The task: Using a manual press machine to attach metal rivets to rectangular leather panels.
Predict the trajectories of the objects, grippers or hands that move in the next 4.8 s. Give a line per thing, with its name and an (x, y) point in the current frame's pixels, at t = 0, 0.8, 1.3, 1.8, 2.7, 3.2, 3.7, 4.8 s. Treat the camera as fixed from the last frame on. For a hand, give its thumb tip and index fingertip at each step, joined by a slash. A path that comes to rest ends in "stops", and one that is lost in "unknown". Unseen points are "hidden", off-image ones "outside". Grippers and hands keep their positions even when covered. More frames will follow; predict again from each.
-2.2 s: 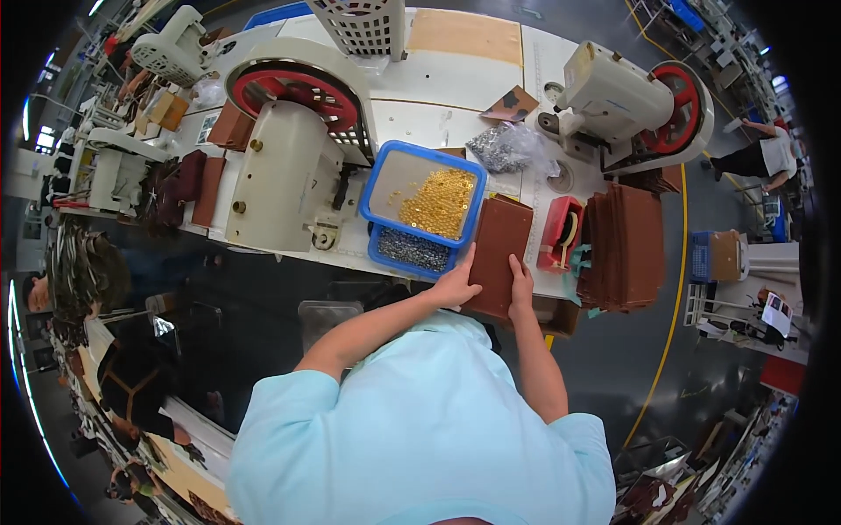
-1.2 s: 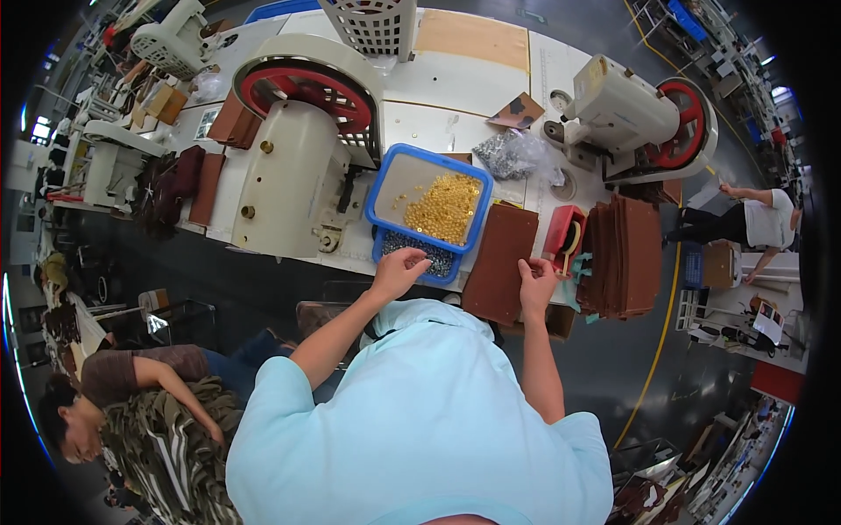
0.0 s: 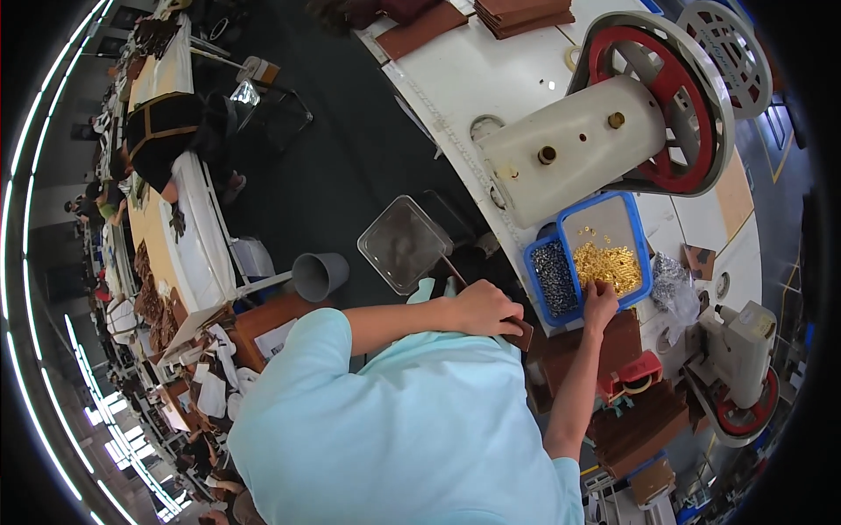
brown leather panel: (506, 328) (474, 312) (417, 255) (427, 233) (440, 267) (438, 250) (427, 246) (433, 251)
gold rivet: hidden (527, 331) (428, 248) hidden hidden hidden hidden hidden
left hand: (517, 334)/(512, 323) (485, 299)/(489, 303) (427, 242)/(442, 251) (417, 227)/(433, 227) (437, 254)/(442, 248) (416, 263)/(420, 266) stops
right hand: (591, 283)/(597, 284) (525, 331)/(533, 329) (428, 252)/(432, 252) (424, 232)/(426, 237) (557, 280)/(561, 280) (424, 277)/(425, 273) (422, 273)/(422, 270) (417, 273)/(427, 266)

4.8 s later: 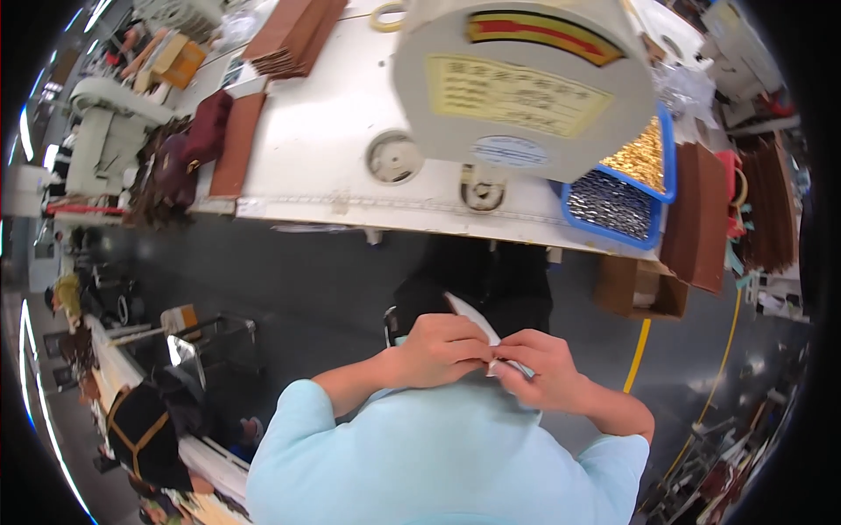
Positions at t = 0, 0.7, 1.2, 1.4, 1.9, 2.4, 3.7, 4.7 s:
brown leather panel: (476, 328) (483, 339) (497, 300) (498, 299) (501, 310) (498, 323) (473, 329) (491, 323)
gold rivet: hidden hidden hidden hidden hidden (474, 330) (448, 344) hidden
left hand: (481, 362)/(486, 357) (495, 354)/(503, 318) (479, 307)/(502, 272) (472, 308)/(504, 295) (479, 309)/(492, 267) (495, 290)/(511, 285) (480, 304)/(486, 300) (475, 348)/(477, 348)
right hand: (494, 372)/(496, 353) (491, 345)/(495, 333) (584, 184)/(581, 173) (605, 151)/(607, 147) (614, 149)/(612, 141) (513, 286)/(519, 278) (507, 310)/(504, 288) (528, 298)/(521, 290)

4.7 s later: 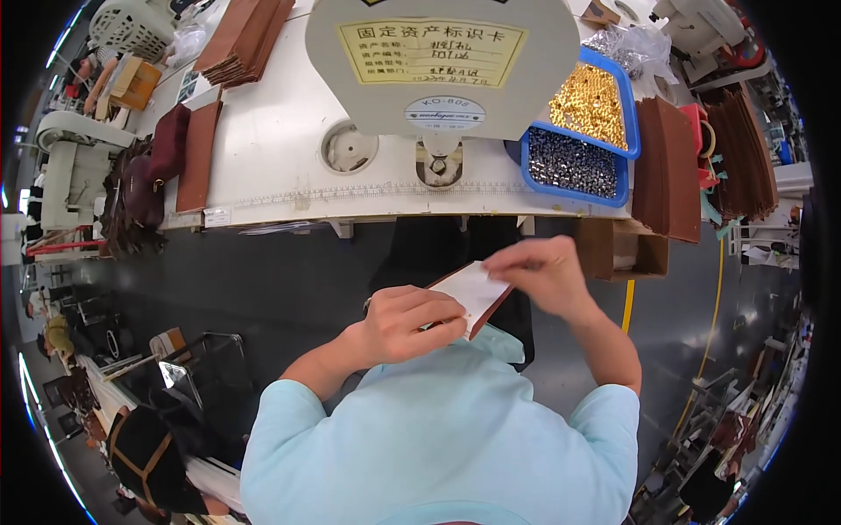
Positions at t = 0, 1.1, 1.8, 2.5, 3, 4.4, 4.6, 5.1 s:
brown leather panel: (467, 297) (478, 322) (478, 315) (455, 314) (464, 273) (458, 293) (459, 297) (463, 280)
left hand: (453, 325)/(455, 324) (454, 327)/(462, 319) (454, 332)/(461, 323) (469, 328)/(466, 302) (399, 286)/(396, 273) (458, 245)/(470, 234) (457, 248)/(474, 239) (464, 272)/(468, 249)
right hand: (501, 269)/(493, 261) (485, 322)/(477, 303) (483, 341)/(476, 317) (470, 315)/(469, 302) (533, 251)/(529, 238) (480, 251)/(478, 248) (481, 252)/(479, 247) (474, 268)/(476, 259)

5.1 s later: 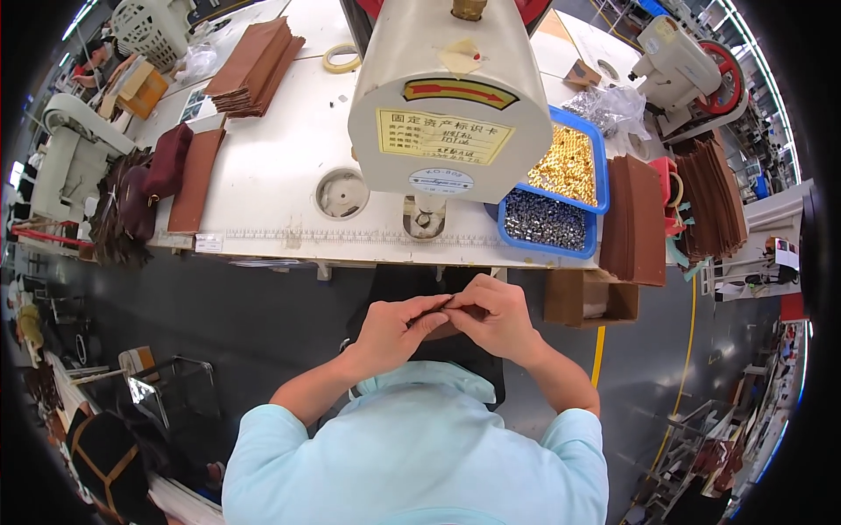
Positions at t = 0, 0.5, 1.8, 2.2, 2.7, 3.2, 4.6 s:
brown leather panel: (440, 323) (456, 342) (418, 338) (406, 330) (450, 366) (438, 349) (439, 331)
left hand: (441, 316)/(445, 296) (448, 340)/(453, 325) (432, 364)/(441, 355) (428, 358)/(432, 357) (434, 365)/(436, 358) (450, 364)/(457, 325) (436, 317)/(446, 297)
right hand: (451, 313)/(453, 305) (517, 230)/(517, 219) (459, 360)/(455, 357) (454, 362)/(446, 356) (449, 374)/(449, 356) (448, 352)/(449, 345) (454, 309)/(457, 300)

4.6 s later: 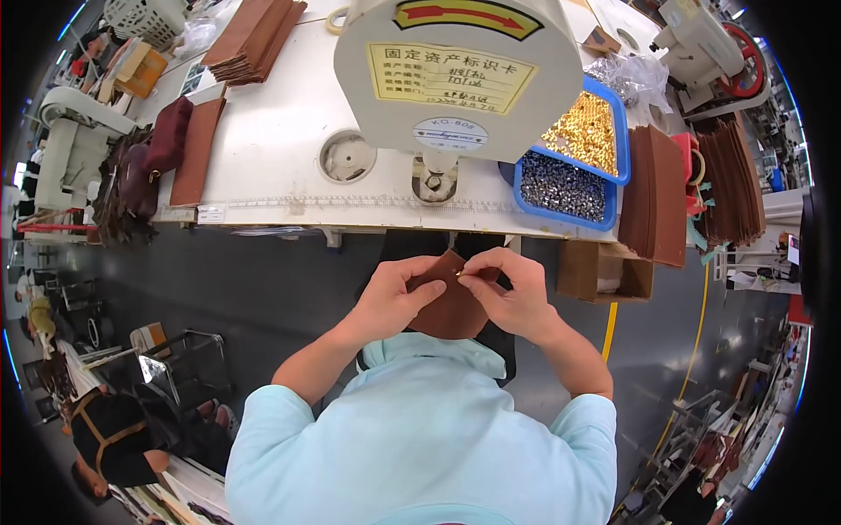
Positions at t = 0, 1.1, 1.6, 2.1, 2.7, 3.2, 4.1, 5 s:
brown leather panel: (449, 302) (462, 291) (452, 300) (452, 304) (455, 321) (462, 309) (308, 286) (272, 143)
left hand: (446, 287)/(457, 265) (442, 317)/(444, 316) (441, 322)/(436, 325) (438, 329)/(431, 330) (448, 326)/(426, 327) (443, 318)/(438, 308) (297, 249)/(308, 230) (305, 187)/(311, 156)
right hand: (465, 279)/(469, 269) (539, 186)/(537, 181) (474, 308)/(466, 300) (470, 316)/(461, 306) (464, 331)/(460, 317) (458, 319)/(457, 300) (659, 207)/(669, 194) (678, 221)/(667, 212)

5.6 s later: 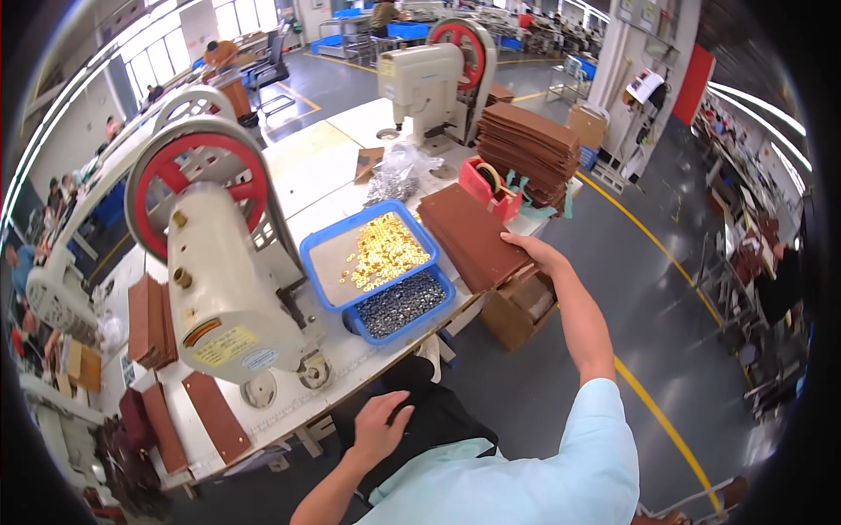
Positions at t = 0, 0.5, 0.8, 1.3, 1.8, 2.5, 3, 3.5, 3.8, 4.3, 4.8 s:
stack of brown leather panels: (473, 236) (467, 237) (462, 238) (451, 235) (517, 260) (313, 430) (264, 375) (270, 374) (272, 372) stops
left hand: (412, 410)/(406, 394) (461, 280)/(445, 269) (466, 246)/(460, 253) (462, 251)/(452, 250) (505, 270)/(467, 256) (286, 455)/(276, 432) (232, 389)/(243, 377) (250, 414)/(234, 401) (242, 428)/(228, 413) (185, 426)/(172, 400) (138, 424)/(145, 451)
right hand: (503, 233)/(503, 246) (507, 232)/(492, 250) (502, 238)/(488, 253) (481, 221)/(467, 235) (567, 287)/(546, 263) (354, 447)/(321, 398) (280, 392)/(280, 368) (288, 390)/(290, 368) (283, 389)/(288, 367) (369, 424)/(358, 407) (450, 398)/(446, 391)

